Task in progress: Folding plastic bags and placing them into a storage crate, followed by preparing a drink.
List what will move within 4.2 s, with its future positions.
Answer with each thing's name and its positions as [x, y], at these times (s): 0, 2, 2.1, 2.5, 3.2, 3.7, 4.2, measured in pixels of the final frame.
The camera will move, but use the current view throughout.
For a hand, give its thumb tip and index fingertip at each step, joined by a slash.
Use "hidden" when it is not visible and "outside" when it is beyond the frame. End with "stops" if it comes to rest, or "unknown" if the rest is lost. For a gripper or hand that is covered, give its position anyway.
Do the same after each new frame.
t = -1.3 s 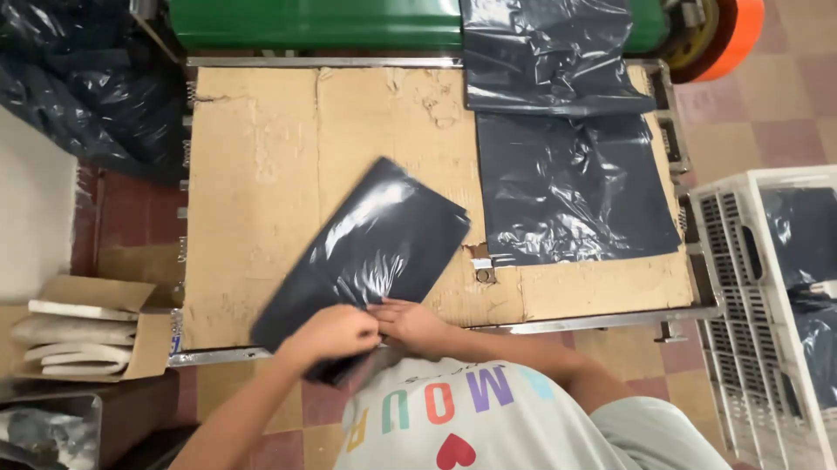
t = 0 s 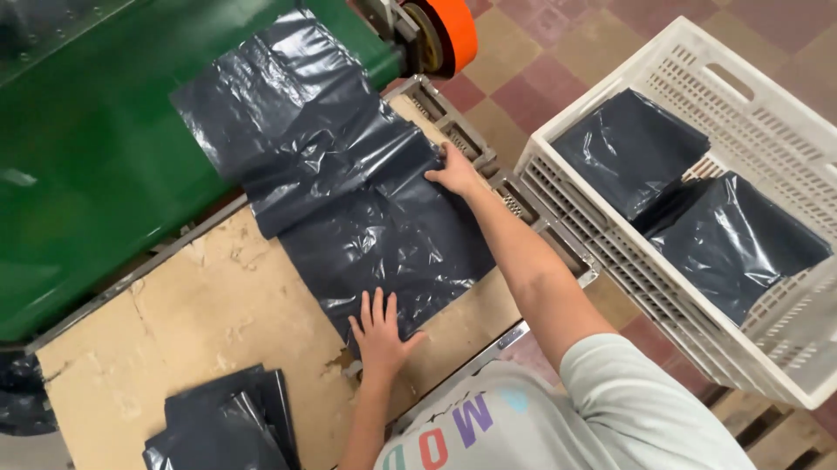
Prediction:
black plastic bag: [343, 183] [384, 351] [375, 370] [355, 240] [351, 239] [350, 235] [370, 282]
right hand: [423, 173]/[440, 142] [658, 300]/[642, 290] [635, 281]/[616, 267] [389, 154]/[396, 149] [398, 167]/[414, 149] [360, 142]/[365, 130] [460, 248]/[461, 243]

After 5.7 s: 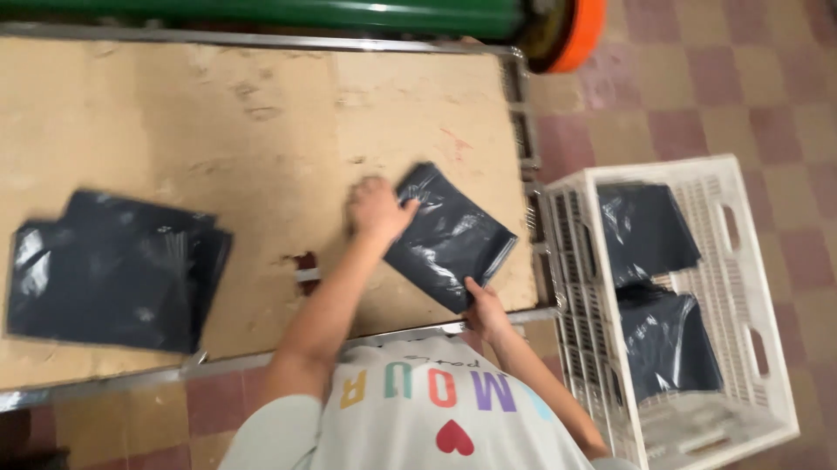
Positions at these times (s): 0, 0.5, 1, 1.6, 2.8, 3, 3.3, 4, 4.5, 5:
stack of folded black plastic bags: [115, 274] [115, 274] [162, 263] [155, 272] [181, 280] [255, 291] [520, 231] [640, 233] [636, 241] [636, 241]
black plastic bag: [447, 238] [420, 236] [379, 267] [144, 266] [190, 288] [264, 301] [523, 232] [641, 233] [636, 241] [636, 241]
left hand: [414, 203]/[385, 189] [294, 259]/[270, 238] [53, 284]/[48, 272] [10, 280]/[26, 276] [149, 252]/[139, 234] [243, 261]/[233, 239] [338, 249]/[337, 231] [323, 296]/[317, 280] [245, 295]/[243, 282] [110, 247]/[114, 247]
right hand: [464, 275]/[465, 277] [443, 234]/[451, 223] [404, 260]/[412, 258] [185, 261]/[204, 253] [193, 284]/[211, 215] [293, 281]/[296, 251] [561, 265]/[566, 261] [631, 257]/[661, 274] [342, 221]/[379, 187] [314, 236]/[340, 204]

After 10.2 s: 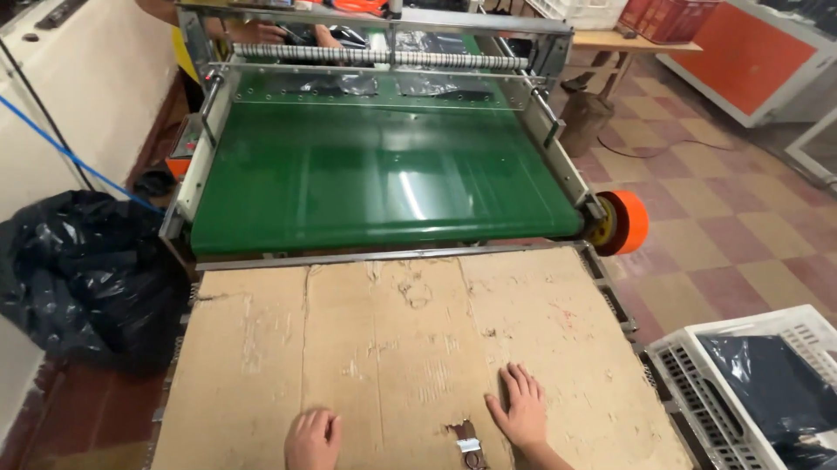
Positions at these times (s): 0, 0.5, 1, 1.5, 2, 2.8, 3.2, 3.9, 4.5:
right hand: [487, 396]/[501, 369] [491, 385]/[505, 366] [579, 356]/[504, 321] [472, 400]/[503, 364] [468, 410]/[497, 374] stops

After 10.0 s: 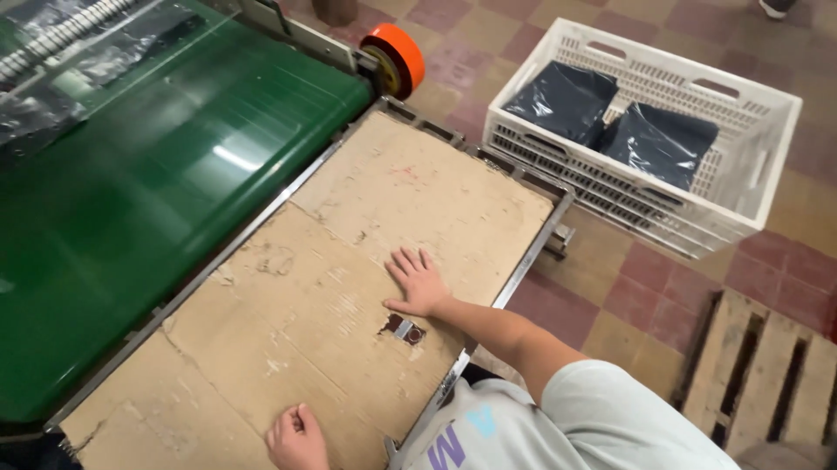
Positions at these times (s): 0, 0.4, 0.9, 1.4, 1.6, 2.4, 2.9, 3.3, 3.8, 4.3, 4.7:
stack of folded black plastic bags: [562, 102] [562, 102] [562, 102] [562, 102] [562, 102] [562, 102] [562, 102] [562, 102] [570, 99] [544, 117] [550, 110]
black plastic bag: [562, 102] [562, 102] [562, 102] [562, 102] [562, 102] [562, 102] [562, 102] [562, 102] [570, 99] [544, 117] [550, 110]
left hand: [298, 405]/[300, 410] [299, 407]/[302, 411] [297, 408]/[303, 417] [298, 409]/[301, 416] [297, 409]/[301, 418] [297, 408]/[300, 414] [296, 408]/[297, 411] [402, 296]/[397, 293] [566, 141]/[556, 136] [575, 160]/[554, 159] [576, 153]/[551, 153]
right hand: [383, 304]/[384, 261] [382, 304]/[384, 261] [381, 304]/[383, 261] [380, 305]/[383, 263] [380, 305]/[382, 263] [379, 305]/[382, 263] [396, 321]/[393, 280] [488, 224]/[482, 206] [570, 108]/[578, 87] [564, 119]/[568, 94] [583, 107]/[586, 85]

